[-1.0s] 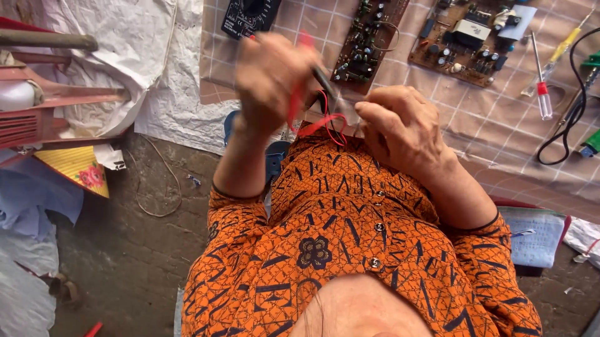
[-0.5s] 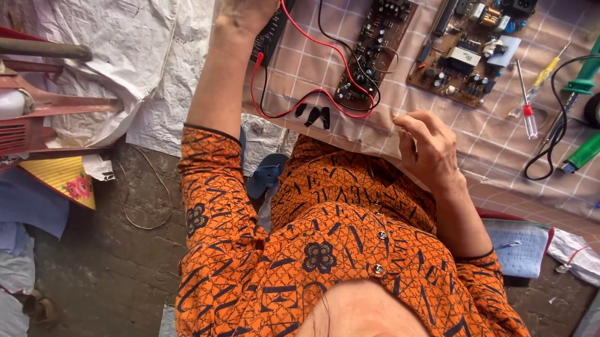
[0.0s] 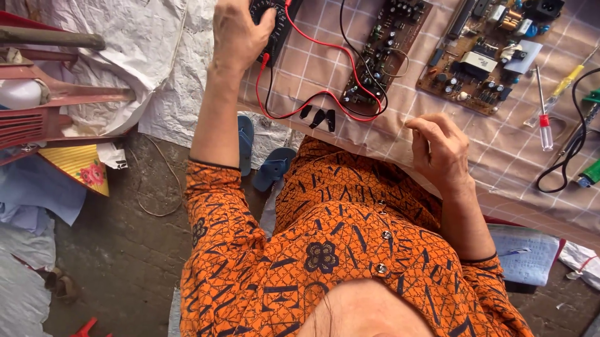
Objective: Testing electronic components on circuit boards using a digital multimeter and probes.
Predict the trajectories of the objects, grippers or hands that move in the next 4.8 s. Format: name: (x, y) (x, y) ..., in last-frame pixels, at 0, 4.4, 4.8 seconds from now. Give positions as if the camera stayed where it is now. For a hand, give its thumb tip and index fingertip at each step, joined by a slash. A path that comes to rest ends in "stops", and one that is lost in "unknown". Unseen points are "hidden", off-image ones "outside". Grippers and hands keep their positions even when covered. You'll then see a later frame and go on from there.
screwdriver with red and clear handle: (544, 117) (544, 117) (551, 128)
left hand: (271, 8)/outside (456, 170)/(464, 166) (444, 124)/(461, 104)
right hand: (416, 125)/(408, 123) (567, 154)/(576, 142) (554, 142)/(560, 134)

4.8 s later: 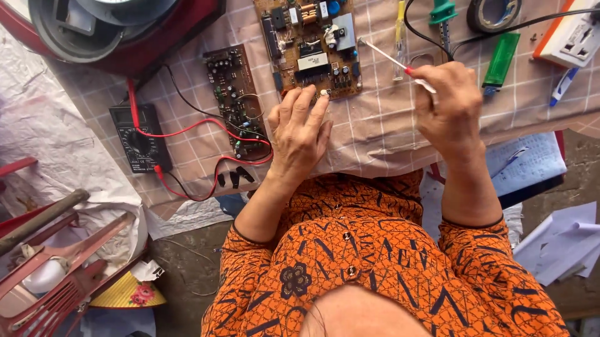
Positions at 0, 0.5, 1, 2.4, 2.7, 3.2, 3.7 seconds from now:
wide brown power supply circuit board: (310, 49) (309, 51) (312, 66) (317, 88) (316, 92) stops
screwdriver with red and clear handle: (407, 70) (429, 69) (413, 90) hidden hidden hidden hidden
yellow clear tester screwdriver: (400, 33) (400, 33) (400, 33) (373, 59) (354, 66) (333, 82) (344, 73)
left hand: (329, 117)/(324, 96) (315, 94)/(316, 76) (326, 103)/(324, 109) (299, 133)/(303, 129) (298, 132)/(304, 128) (294, 128)/(294, 126) (253, 124)/(234, 105)
right hand: (420, 79)/(417, 71) (454, 73)/(462, 67) (411, 87)/(412, 84) (389, 55)/(389, 26) (364, 70)/(362, 56) (330, 85)/(335, 72) (336, 79)/(346, 62)

